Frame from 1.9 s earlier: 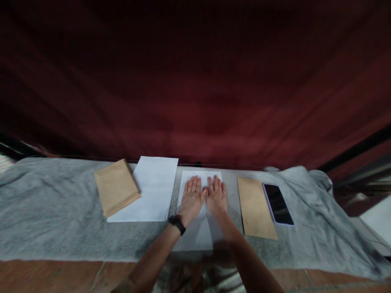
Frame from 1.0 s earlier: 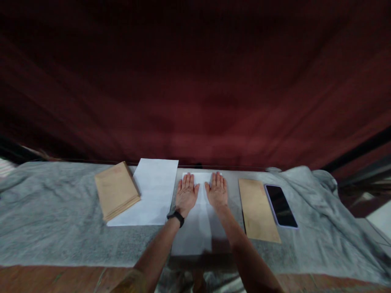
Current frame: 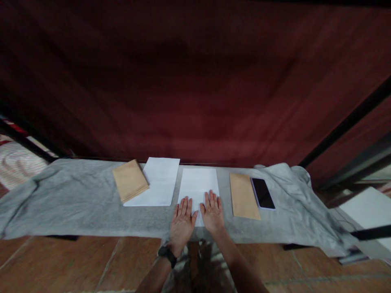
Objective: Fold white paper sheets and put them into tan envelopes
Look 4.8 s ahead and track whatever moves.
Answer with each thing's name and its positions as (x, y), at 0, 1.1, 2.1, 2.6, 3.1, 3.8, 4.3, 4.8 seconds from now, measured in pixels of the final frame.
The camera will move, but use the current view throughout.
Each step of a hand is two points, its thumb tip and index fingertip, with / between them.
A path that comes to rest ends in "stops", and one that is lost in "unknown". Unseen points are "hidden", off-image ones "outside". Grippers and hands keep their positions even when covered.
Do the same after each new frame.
left hand: (196, 215)/(192, 201) (197, 209)/(195, 197) (194, 193)/(187, 185) (193, 194)/(186, 183) (201, 187)/(198, 177) (194, 178)/(190, 170) (194, 178)/(190, 171) (198, 201)/(196, 190)
right hand: (203, 206)/(206, 194) (204, 209)/(206, 198) (209, 193)/(214, 184) (198, 183)/(200, 175) (206, 180)/(210, 172) (203, 178)/(205, 171) (204, 180)/(209, 172) (211, 209)/(214, 197)

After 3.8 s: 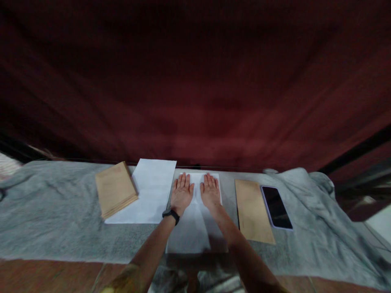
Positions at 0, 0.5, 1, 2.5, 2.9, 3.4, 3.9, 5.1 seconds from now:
white paper sheet: (198, 208) (197, 208) (198, 209) (198, 212) (197, 220) (196, 239) (201, 224) (201, 222)
left hand: (192, 185)/(188, 175) (192, 185)/(188, 176) (196, 217)/(195, 202) unknown
right hand: (203, 185)/(205, 177) (205, 188)/(211, 178) (213, 227)/(216, 212) (226, 253)/(225, 236) (232, 253)/(224, 237) (231, 261)/(221, 246) (231, 240)/(226, 241) (226, 237)/(223, 223)

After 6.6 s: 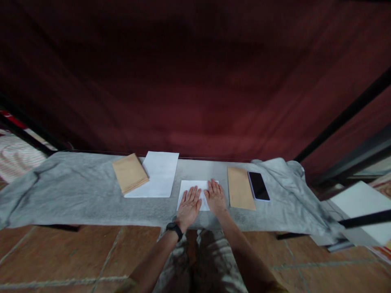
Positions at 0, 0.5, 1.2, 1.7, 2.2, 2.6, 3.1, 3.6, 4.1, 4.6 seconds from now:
left hand: (200, 202)/(201, 191) (206, 195)/(204, 186) (194, 193)/(190, 183) (193, 194)/(191, 183) (193, 194)/(190, 184) (205, 194)/(201, 184) (197, 193)/(193, 183) (193, 194)/(188, 183) (193, 195)/(188, 184) (195, 197)/(193, 187)
right hand: (206, 192)/(209, 182) (210, 192)/(214, 183) (209, 191)/(213, 182) (199, 193)/(201, 184) (208, 194)/(214, 184) (209, 194)/(214, 185) (209, 194)/(214, 184) (205, 192)/(209, 184) (202, 194)/(206, 184) (208, 194)/(212, 184)

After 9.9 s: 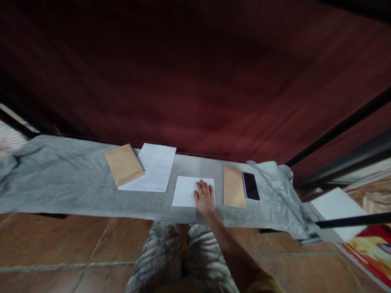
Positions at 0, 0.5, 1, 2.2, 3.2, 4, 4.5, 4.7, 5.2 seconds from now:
right hand: (197, 192)/(197, 184) (197, 192)/(197, 184) (197, 193)/(198, 183) (199, 190)/(200, 181) (197, 197)/(202, 187) (206, 201)/(213, 190) (195, 197)/(196, 188) (199, 195)/(200, 185) (204, 190)/(210, 180)

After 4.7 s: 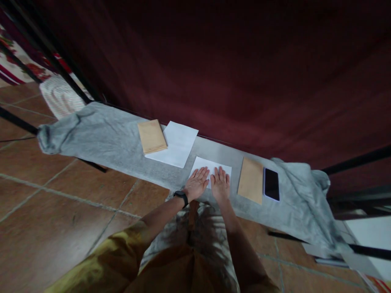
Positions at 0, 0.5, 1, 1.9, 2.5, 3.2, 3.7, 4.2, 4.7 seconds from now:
left hand: (208, 181)/(209, 172) (208, 175)/(206, 164) (208, 176)/(208, 166) (208, 175)/(212, 167) (198, 174)/(195, 165) (209, 171)/(207, 167) (204, 176)/(203, 168) (196, 171)/(198, 160) (210, 177)/(213, 169)
right hand: (213, 177)/(216, 169) (219, 174)/(226, 167) (212, 176)/(216, 168) (212, 175)/(217, 167) (217, 180)/(224, 172) (215, 184)/(217, 170) (227, 179)/(218, 177) (225, 182)/(221, 177) (214, 177)/(216, 169)

